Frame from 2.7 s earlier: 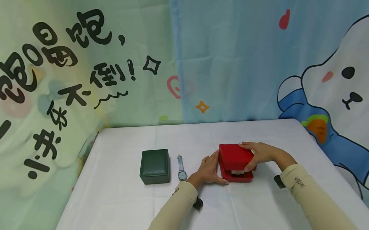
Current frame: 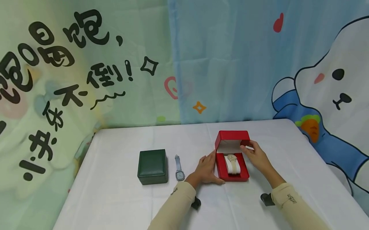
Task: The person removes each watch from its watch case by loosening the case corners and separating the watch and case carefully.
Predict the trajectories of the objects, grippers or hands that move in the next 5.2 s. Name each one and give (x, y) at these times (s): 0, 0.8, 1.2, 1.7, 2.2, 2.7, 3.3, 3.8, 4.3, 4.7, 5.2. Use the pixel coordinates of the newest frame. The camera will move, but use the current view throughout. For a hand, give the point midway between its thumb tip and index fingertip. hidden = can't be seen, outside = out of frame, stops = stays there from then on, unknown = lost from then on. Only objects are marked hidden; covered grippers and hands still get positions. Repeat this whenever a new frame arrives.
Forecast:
beige wristwatch: (232, 162) (232, 162) (232, 161) (233, 161) (236, 160) (225, 161) (204, 160) (197, 163) (196, 163) (198, 166) (198, 167)
white watch cushion: (232, 165) (232, 165) (233, 164) (233, 164) (235, 163) (224, 166) (201, 166) (192, 171) (191, 170) (191, 173) (190, 175)
right hand: (252, 140) (242, 161) (241, 160) (242, 160) (245, 158) (234, 160) (213, 159) (201, 162) (201, 162) (202, 165) (201, 167)

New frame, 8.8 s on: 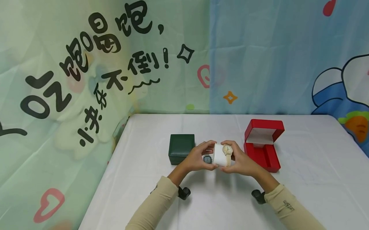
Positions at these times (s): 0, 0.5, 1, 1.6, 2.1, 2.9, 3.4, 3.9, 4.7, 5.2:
beige wristwatch: (228, 153) (226, 153) (227, 153) (229, 152) (231, 152) (232, 152) (237, 153) (253, 153) (295, 150) (284, 150)
white watch cushion: (221, 155) (220, 155) (220, 155) (220, 155) (219, 154) (219, 151) (223, 152) (222, 153) (217, 152) (212, 152)
left hand: (227, 151) (226, 151) (226, 150) (225, 150) (225, 150) (226, 149) (229, 149) (229, 151) (225, 149) (220, 148)
right hand: (230, 153) (229, 153) (229, 153) (231, 153) (231, 152) (234, 151) (240, 152) (256, 151) (297, 144) (287, 145)

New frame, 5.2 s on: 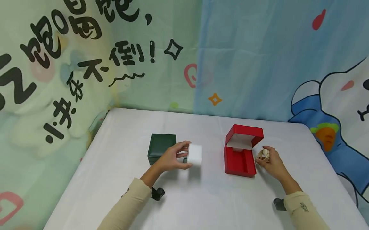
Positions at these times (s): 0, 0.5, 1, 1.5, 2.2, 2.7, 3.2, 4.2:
beige wristwatch: (264, 155) (258, 160) (268, 166) stops
white watch cushion: (195, 155) (195, 157) (194, 158) (194, 159) (214, 165) (230, 167) (237, 166) (243, 161)
left hand: (202, 151) (203, 153) (202, 155) (203, 155) (222, 161) (238, 165) (244, 163) (249, 159)
right hand: (267, 151) (264, 157) (273, 154) (276, 152) (232, 160) (243, 166) (250, 165) (254, 160)

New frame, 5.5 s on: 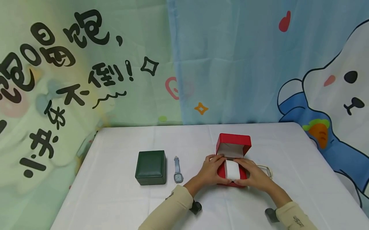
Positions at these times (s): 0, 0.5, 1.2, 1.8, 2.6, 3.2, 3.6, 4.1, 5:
red watch box: (233, 159) (233, 159) (233, 159) (233, 159) (233, 159) (232, 160) (232, 162) (232, 165) (231, 167)
right hand: (242, 166) (241, 165) (240, 166) (241, 165) (261, 147) (252, 136) (249, 140) (250, 145) (249, 158)

